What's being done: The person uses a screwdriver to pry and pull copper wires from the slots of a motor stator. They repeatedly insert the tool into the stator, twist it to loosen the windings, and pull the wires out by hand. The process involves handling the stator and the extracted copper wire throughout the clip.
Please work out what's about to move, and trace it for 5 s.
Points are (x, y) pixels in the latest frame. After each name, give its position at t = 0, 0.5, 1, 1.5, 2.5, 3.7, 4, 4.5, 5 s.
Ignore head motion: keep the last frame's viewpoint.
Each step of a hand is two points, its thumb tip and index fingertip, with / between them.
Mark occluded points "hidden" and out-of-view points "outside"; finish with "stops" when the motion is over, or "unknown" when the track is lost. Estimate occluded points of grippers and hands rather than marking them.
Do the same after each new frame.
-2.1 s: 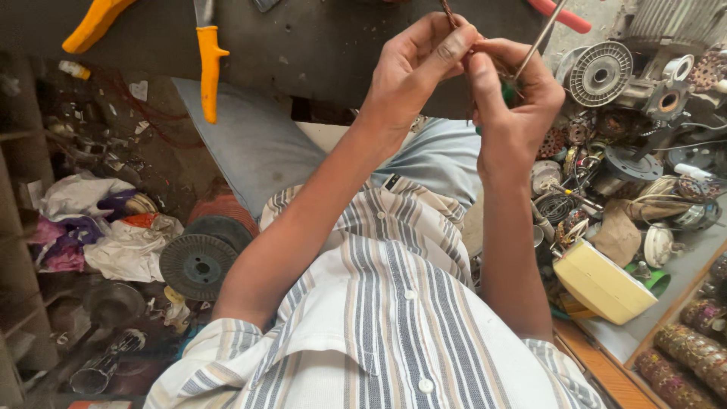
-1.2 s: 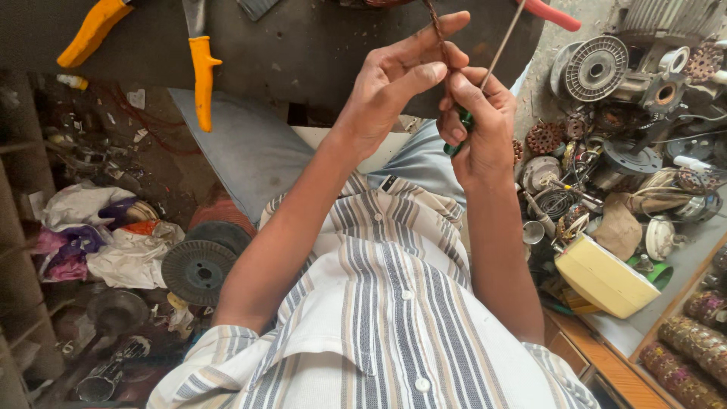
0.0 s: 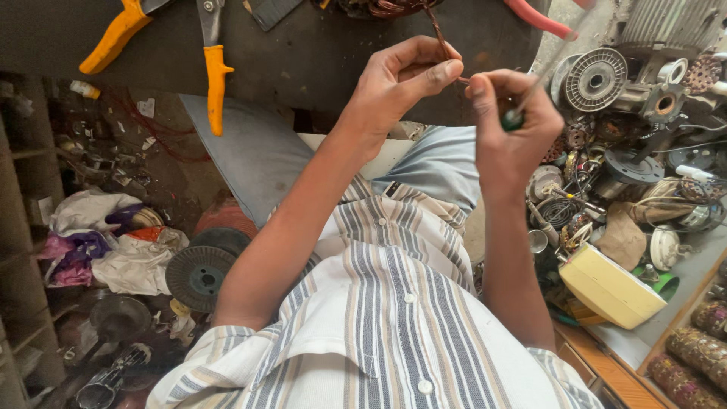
green-handled screwdriver: (538, 82) (543, 62) (511, 71) (491, 73) (452, 111) (520, 74) (504, 74) (491, 68) (514, 102)
left hand: (453, 70)/(457, 60) (449, 80)/(453, 61) (450, 77)/(454, 64) (453, 77)/(453, 62) (451, 76)/(454, 58) (466, 85)/(458, 61) stops
right hand: (473, 78)/(480, 79) (478, 79)/(489, 68) (494, 71)/(499, 58) (451, 98)/(450, 89) (436, 119)/(455, 89) (494, 78)/(487, 81) (472, 103)/(493, 72) (471, 97)/(465, 92) (469, 126)/(466, 102)

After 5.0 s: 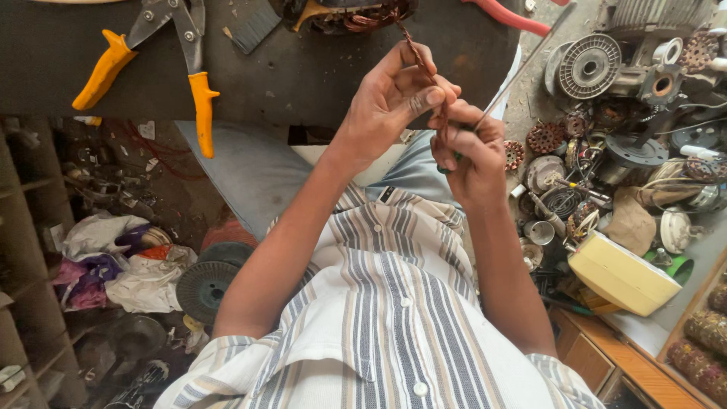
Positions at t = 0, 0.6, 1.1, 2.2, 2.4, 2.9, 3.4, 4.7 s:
green-handled screwdriver: (493, 107) (449, 141) (493, 101) (507, 106) (454, 121) (472, 105) (503, 157) (435, 155)
left hand: (439, 94)/(430, 70) (446, 89)/(435, 71) (444, 88)/(432, 74) (450, 83)/(437, 67) stops
right hand: (451, 132)/(447, 110) (442, 116)/(462, 102) (463, 104)/(453, 113) (458, 119)/(448, 107) (446, 129)/(455, 96) (456, 108)/(450, 110) (465, 122)/(484, 107) (444, 121)/(461, 111)

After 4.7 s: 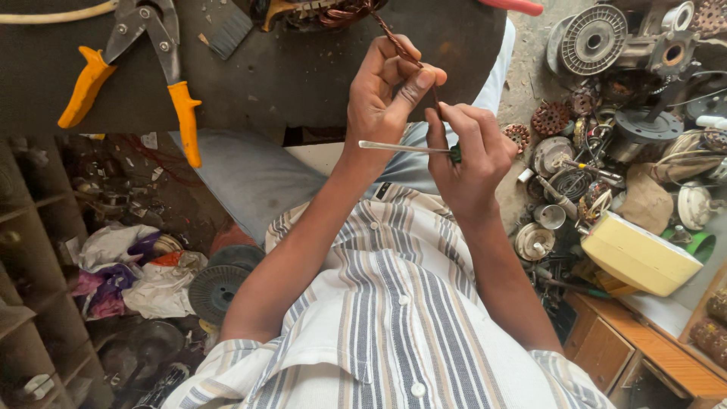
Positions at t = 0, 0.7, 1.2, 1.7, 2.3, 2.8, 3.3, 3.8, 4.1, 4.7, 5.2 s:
green-handled screwdriver: (423, 150) (467, 148) (469, 122) (462, 122) (447, 121) (439, 120) (455, 116) (447, 130) (441, 125) (445, 167) (364, 169)
twisted copper wire bundle: (413, 61) (412, 62) (410, 62) (409, 65) (400, 62) (387, 67) (395, 63) (394, 65) (386, 67) (410, 82) (410, 82)
left hand: (428, 72)/(415, 58) (425, 75)/(413, 58) (421, 82)/(417, 60) (414, 89)/(435, 90) (414, 104)/(416, 85) (409, 109)/(403, 89) (410, 104)/(408, 107) (405, 114)/(390, 120) (399, 127)/(388, 124) (384, 169)/(419, 111) (291, 177)/(305, 122)
right hand: (429, 114)/(445, 104) (428, 132)/(438, 115) (450, 121)/(435, 136) (439, 127)/(425, 142) (424, 131)/(407, 142) (410, 135)/(391, 150) (422, 130)/(414, 146) (416, 136)/(408, 147) (406, 136)/(403, 148) (382, 187)/(392, 115) (348, 160)/(352, 120)

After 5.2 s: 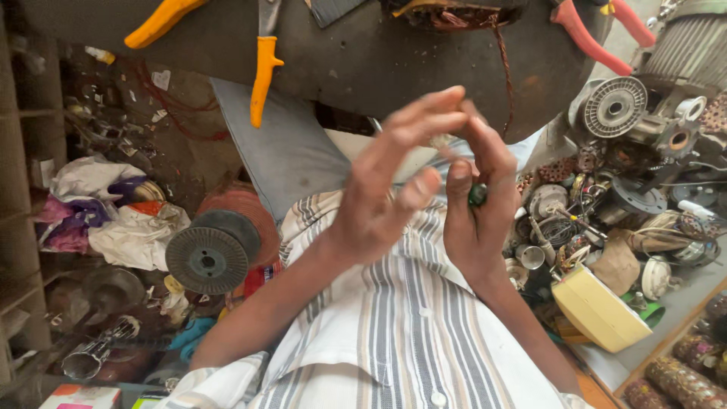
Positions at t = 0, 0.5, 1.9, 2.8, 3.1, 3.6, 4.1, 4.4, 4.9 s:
green-handled screwdriver: (463, 173) (455, 122) (466, 148) (469, 153) (462, 142) (469, 134) (460, 132) (459, 139) (459, 138)
left hand: (424, 164)/(440, 112) (427, 76)/(428, 39) (432, 111)/(443, 67) (434, 109)/(444, 60) (431, 106)/(440, 54) (430, 96)/(439, 48) (431, 95)/(440, 44) (427, 94)/(438, 43) (432, 99)/(445, 41)
right hand: (451, 159)/(467, 122) (451, 154)/(464, 120) (465, 176)/(478, 152) (459, 173)/(474, 142) (459, 168)/(472, 137) (466, 162)/(474, 131) (456, 159)/(469, 128) stops

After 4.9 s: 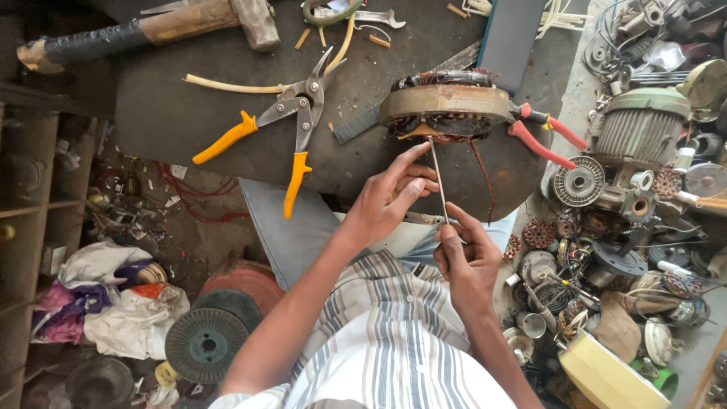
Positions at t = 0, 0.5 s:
green-handled screwdriver: (444, 209) (463, 212)
left hand: (420, 181)/(426, 142) (407, 179)/(398, 149)

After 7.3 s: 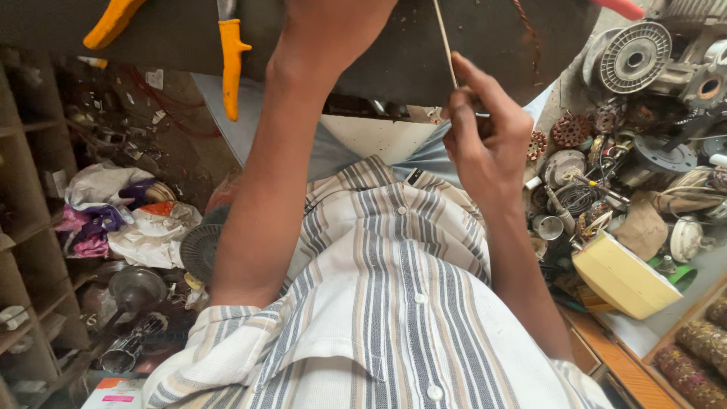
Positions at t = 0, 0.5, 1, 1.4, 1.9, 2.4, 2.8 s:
green-handled screwdriver: (454, 80) (464, 111) (473, 144) (507, 91) (367, 42) (426, 116) (438, 129)
twisted copper wire bundle: (532, 34) (524, 23) (516, 13) (510, 4) outside (466, 29) (469, 38)
right hand: (459, 98)/(462, 57) (463, 135)/(470, 97) (470, 164)/(481, 132) (490, 83)/(514, 72) (425, 38)/(420, 19) (467, 65)/(461, 46) (466, 79)/(466, 61)

